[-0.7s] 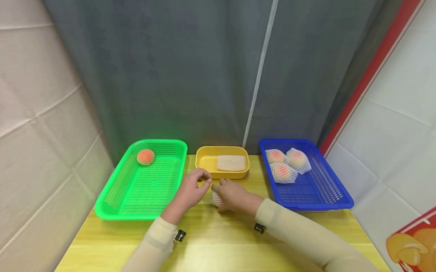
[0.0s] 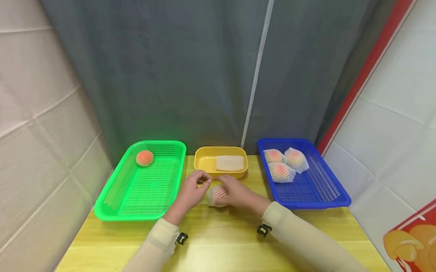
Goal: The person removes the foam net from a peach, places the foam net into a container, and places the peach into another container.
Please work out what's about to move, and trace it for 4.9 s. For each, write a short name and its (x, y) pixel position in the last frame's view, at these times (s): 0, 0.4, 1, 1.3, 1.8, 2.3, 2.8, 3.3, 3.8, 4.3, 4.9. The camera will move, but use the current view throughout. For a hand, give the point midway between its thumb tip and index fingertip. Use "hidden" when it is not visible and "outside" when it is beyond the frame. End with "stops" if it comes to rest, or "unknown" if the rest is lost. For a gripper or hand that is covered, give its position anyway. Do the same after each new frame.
small pink-orange peach: (219, 196) (221, 195) (221, 194) (221, 194) (222, 190) (224, 180) (228, 175) (225, 180) (221, 181) (215, 182) (211, 183)
white foam net: (219, 196) (222, 195) (221, 195) (220, 195) (221, 190) (224, 180) (227, 175) (224, 180) (224, 181) (224, 181) (229, 183)
left hand: (210, 182) (207, 185) (205, 189) (206, 190) (207, 186) (203, 180) (208, 178) (218, 182) (219, 183) (214, 183) (213, 183)
right hand: (213, 192) (227, 190) (219, 194) (218, 196) (220, 192) (223, 181) (225, 176) (222, 182) (221, 184) (225, 184) (235, 186)

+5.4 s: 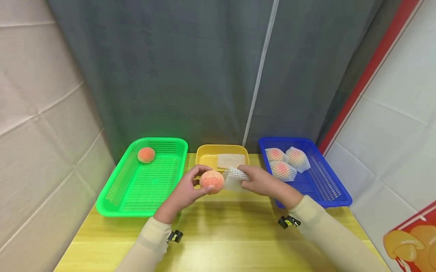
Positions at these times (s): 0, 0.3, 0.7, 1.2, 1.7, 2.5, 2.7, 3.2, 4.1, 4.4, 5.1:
small pink-orange peach: (212, 181) (212, 182) (211, 182) (210, 183) (209, 183) (208, 182) (204, 181) (202, 180) (172, 156) (165, 149) (157, 139)
white foam net: (235, 178) (234, 162) (230, 155) (229, 158) (226, 162) (225, 162) (225, 162) (231, 161) stops
left hand: (213, 181) (212, 180) (212, 181) (211, 181) (210, 183) (208, 181) (205, 180) (202, 179) (170, 154) (163, 146) (153, 135)
right hand: (241, 181) (242, 166) (237, 153) (234, 156) (230, 166) (230, 166) (230, 167) (232, 164) (238, 201) (239, 202) (238, 205)

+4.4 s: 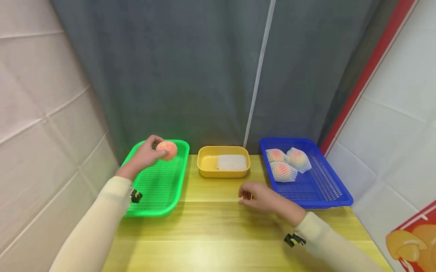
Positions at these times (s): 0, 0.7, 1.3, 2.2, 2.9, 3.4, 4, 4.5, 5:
small pink-orange peach: (167, 150) (159, 140) (163, 145) (166, 153) stops
left hand: (164, 148) (156, 137) (159, 142) (162, 152) (162, 154) (161, 154) (161, 155) (162, 149) (195, 160)
right hand: (239, 202) (238, 205) (237, 206) (237, 210) (237, 213) (237, 213) (237, 214) (237, 213) (239, 210)

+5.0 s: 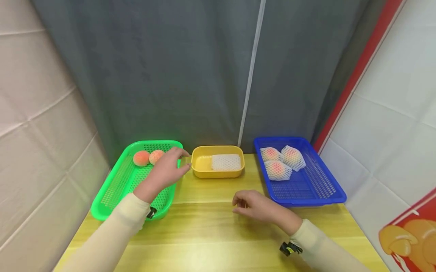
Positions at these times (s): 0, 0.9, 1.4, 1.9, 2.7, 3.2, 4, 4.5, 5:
large yellow-pink peach: (277, 170) (277, 170) (277, 170) (277, 170) (277, 170) (275, 168) (272, 169) (273, 163) (275, 158)
white foam net: (278, 171) (278, 171) (278, 171) (278, 171) (278, 171) (276, 170) (271, 170) (272, 163) (273, 158)
left hand: (188, 162) (218, 198) (247, 191) (277, 191) (293, 197) stops
right hand: (234, 211) (234, 208) (260, 190) (284, 181) (283, 165) (273, 167) (267, 172) (271, 166) (271, 161)

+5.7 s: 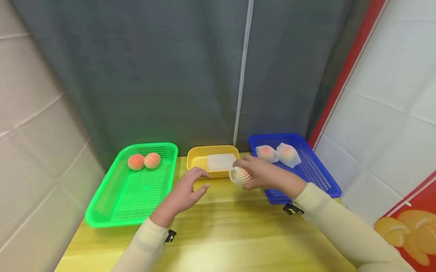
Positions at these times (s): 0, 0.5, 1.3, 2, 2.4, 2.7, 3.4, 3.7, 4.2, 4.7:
large yellow-pink peach: hidden (221, 186) (215, 197) (217, 196) (219, 196) (219, 196) (218, 195) (218, 193) (220, 183) (219, 186)
white foam net: hidden (219, 186) (213, 197) (216, 196) (219, 196) (219, 196) (218, 195) (218, 194) (219, 183) (219, 186)

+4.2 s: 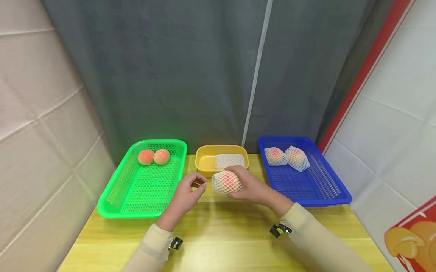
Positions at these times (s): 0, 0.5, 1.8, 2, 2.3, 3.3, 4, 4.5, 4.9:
large yellow-pink peach: (228, 182) (227, 185) (216, 185) (213, 185) (212, 185) (199, 180) (194, 179) stops
white foam net: (227, 182) (227, 185) (227, 185) (228, 185) (230, 185) (227, 178) (211, 149) (207, 146) (204, 151)
left hand: (206, 185) (216, 188) (215, 187) (214, 185) (213, 185) (197, 179) (193, 178) stops
right hand: (226, 184) (225, 188) (227, 189) (231, 189) (234, 189) (232, 176) (217, 148) (213, 145) (211, 154)

